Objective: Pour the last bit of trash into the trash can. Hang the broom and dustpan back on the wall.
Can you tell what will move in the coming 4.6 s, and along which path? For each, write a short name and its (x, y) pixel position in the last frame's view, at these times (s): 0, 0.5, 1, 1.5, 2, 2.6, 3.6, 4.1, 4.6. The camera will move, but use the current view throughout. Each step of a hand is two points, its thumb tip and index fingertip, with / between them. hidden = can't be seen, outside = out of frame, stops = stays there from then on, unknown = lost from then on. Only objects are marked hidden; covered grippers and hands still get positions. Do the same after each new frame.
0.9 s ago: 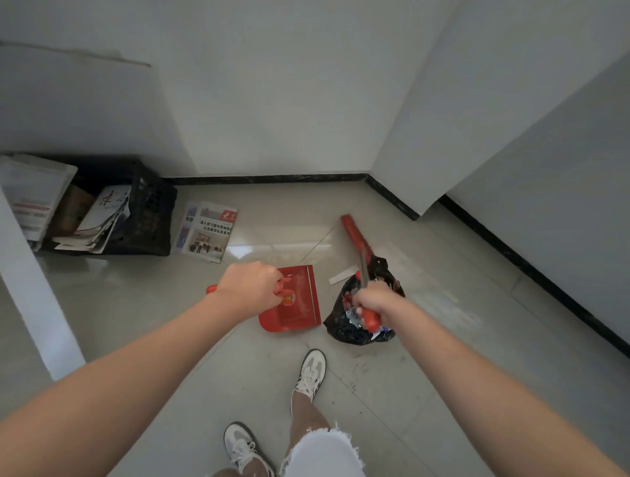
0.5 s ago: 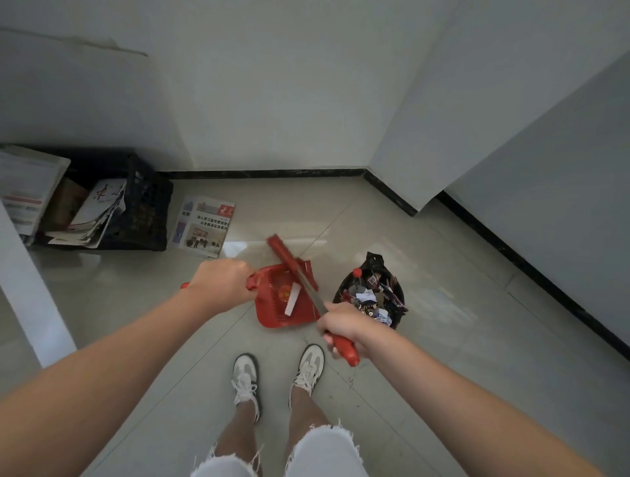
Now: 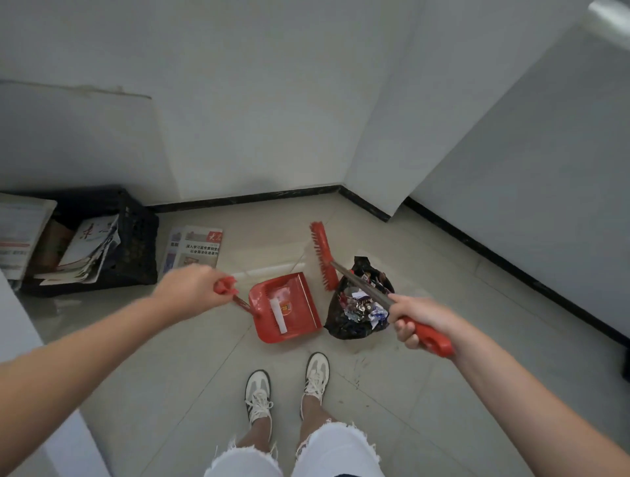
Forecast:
red broom with metal handle: (356, 280) (411, 260) (530, 304) (536, 352) (583, 389) (556, 399) (538, 402) outside outside
red long-handled dustpan: (283, 307) (307, 252) (494, 354) (505, 418) (446, 370) (407, 341) (418, 371) outside (623, 474)
white paper strip: (279, 316) (305, 259) (479, 354) hidden hidden (379, 340) (379, 274) stops
left hand: (235, 286)/(217, 293) (216, 230)/(201, 231) (315, 348)/(297, 357) (330, 462)/(296, 449) (232, 409)/(243, 411) (230, 442)/(239, 463) (163, 445)/(175, 465) (417, 387)/(388, 392) outside/(610, 455)
right hand: (395, 322)/(384, 295) (454, 321)/(448, 284) (583, 351)/(576, 333) (593, 388)/(606, 381) outside outside outside outside outside

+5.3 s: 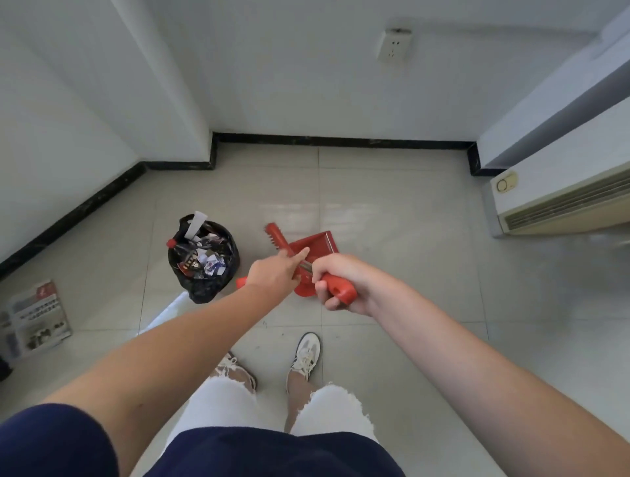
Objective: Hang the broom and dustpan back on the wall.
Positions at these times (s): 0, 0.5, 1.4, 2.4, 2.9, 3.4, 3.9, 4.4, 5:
red broom with metal handle: (305, 266) (327, 265) (309, 255) outside outside outside outside outside outside
red long-handled dustpan: (315, 252) (315, 246) (323, 279) outside outside outside outside outside outside
left hand: (300, 270)/(306, 246) (320, 268)/(328, 264) (310, 240)/(305, 234) outside outside outside outside outside outside
right hand: (318, 285)/(315, 274) (339, 266)/(344, 256) (310, 232)/(309, 226) outside outside outside outside outside outside

